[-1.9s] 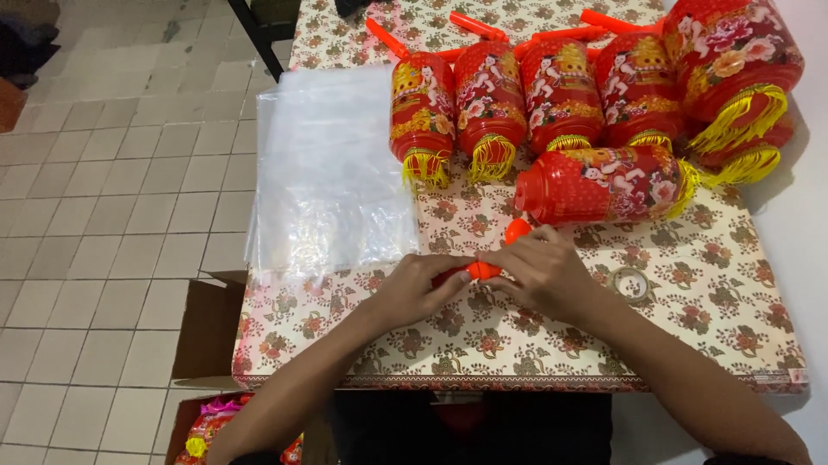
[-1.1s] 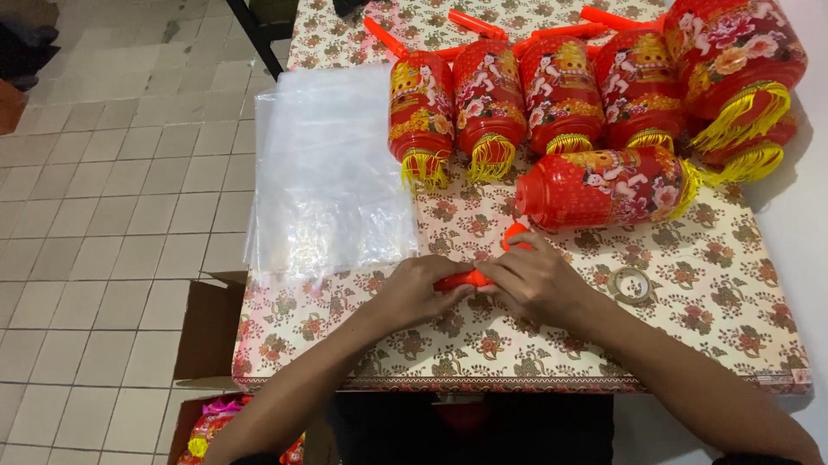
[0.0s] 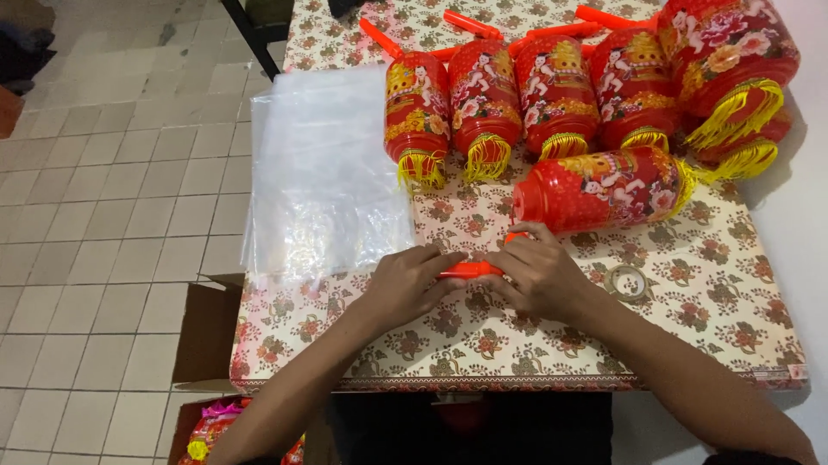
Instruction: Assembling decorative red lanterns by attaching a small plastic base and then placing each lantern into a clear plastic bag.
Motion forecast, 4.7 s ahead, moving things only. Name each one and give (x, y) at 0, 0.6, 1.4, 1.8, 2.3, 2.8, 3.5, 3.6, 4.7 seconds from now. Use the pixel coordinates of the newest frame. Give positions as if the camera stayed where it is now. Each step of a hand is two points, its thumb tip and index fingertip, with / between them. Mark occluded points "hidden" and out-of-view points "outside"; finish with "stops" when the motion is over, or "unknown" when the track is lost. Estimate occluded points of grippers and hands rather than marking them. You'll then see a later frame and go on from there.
red lantern with yellow tassel: (599, 189) (599, 189) (599, 189) (599, 189) (599, 189) (599, 189) (596, 191) (596, 190) (527, 212)
orange-red plastic lantern handle: (461, 270) (463, 266) (457, 266) (458, 266) (457, 266) (459, 267) (439, 243) (437, 239) (424, 227)
left hand: (462, 280)/(462, 258) (461, 275)/(457, 260) (462, 277)/(455, 258) (459, 278)/(453, 257) (458, 279)/(454, 258) (460, 279)/(456, 263) (447, 258)/(440, 235) (444, 253)/(443, 225) (413, 238)/(444, 231)
right hand: (479, 279)/(487, 261) (476, 277)/(480, 256) (475, 273)/(480, 254) (477, 273)/(485, 255) (476, 273)/(484, 254) (475, 277)/(481, 254) (555, 250)/(564, 155) (567, 246)/(570, 153) (538, 250)/(531, 175)

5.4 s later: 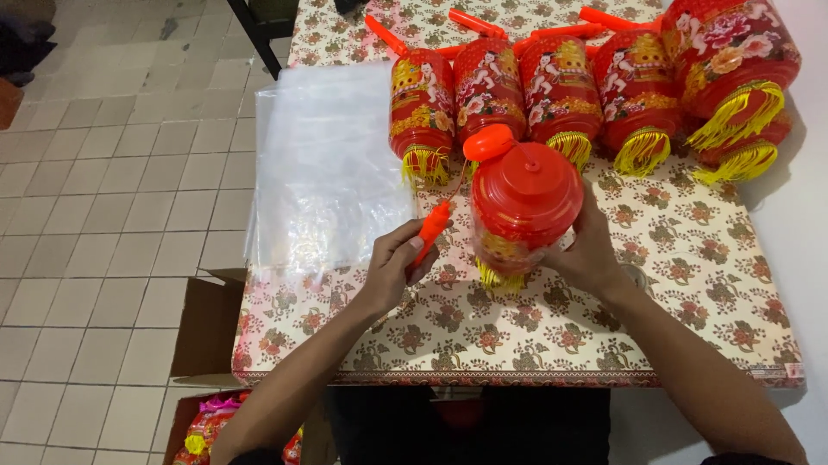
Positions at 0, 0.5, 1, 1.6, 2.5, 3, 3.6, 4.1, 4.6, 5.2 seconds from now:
red lantern with yellow tassel: (524, 209) (577, 184) (579, 187) (574, 184) (578, 196) stops
orange-red plastic lantern handle: (431, 230) (441, 242) (447, 250) (456, 264) (467, 271) stops
left hand: (422, 239)/(447, 219) (447, 244)/(449, 238) (454, 259)/(454, 237) (464, 276)/(457, 256) (464, 283)/(465, 267) (463, 284)/(460, 268) (470, 292)/(464, 264) (468, 274)/(467, 255) (469, 280)/(466, 260) (466, 284)/(469, 261)
right hand: (518, 253)/(551, 164) (560, 239)/(574, 152) (550, 237)/(569, 153) (541, 234)/(561, 152) (480, 279)/(485, 262) (480, 276)/(480, 259) (479, 274)/(483, 254) stops

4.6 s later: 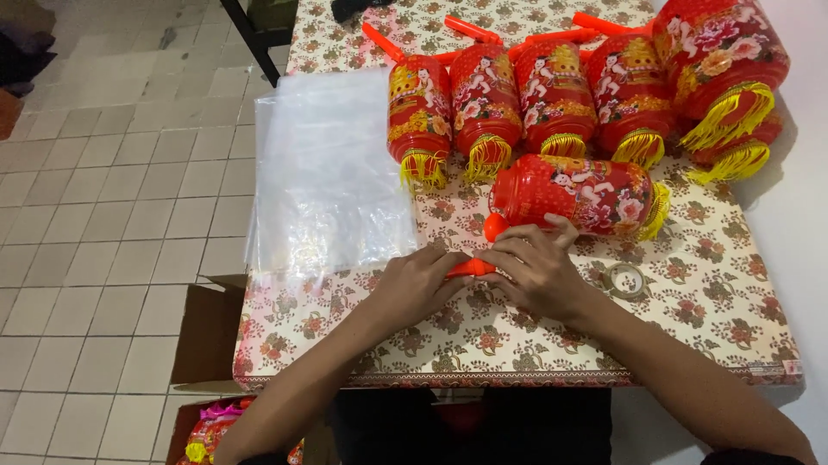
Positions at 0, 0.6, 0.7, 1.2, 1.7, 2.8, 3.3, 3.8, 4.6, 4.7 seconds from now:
right hand: (484, 273)/(485, 254) (483, 277)/(485, 256) (484, 276)/(486, 255) (488, 272)/(488, 256) (486, 274)/(487, 257) (487, 275)/(482, 264) (493, 265)/(490, 260) (471, 291)/(481, 267) (481, 278)/(480, 269) (486, 272)/(486, 262)

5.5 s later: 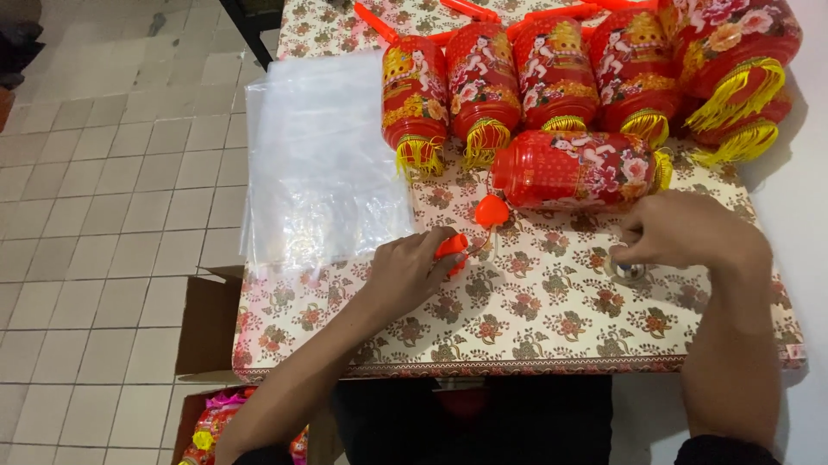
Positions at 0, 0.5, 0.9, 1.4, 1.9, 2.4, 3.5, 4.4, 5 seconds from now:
orange-red plastic lantern handle: (448, 247) (448, 253) (456, 265) (463, 265) (463, 263) (459, 268) (463, 252) stops
left hand: (456, 254)/(452, 240) (465, 270)/(446, 254) (464, 281)/(456, 262) (476, 280)/(475, 250) (466, 278)/(462, 251) (465, 282)/(467, 262) (460, 259)/(456, 245) (458, 264)/(452, 249) (459, 266)/(451, 255)
right hand: (614, 258)/(656, 246) (618, 264)/(644, 251) (516, 261)/(520, 246) (490, 270)/(495, 261) (498, 261)/(500, 258) (493, 268)/(485, 265) (489, 261)/(488, 246) stops

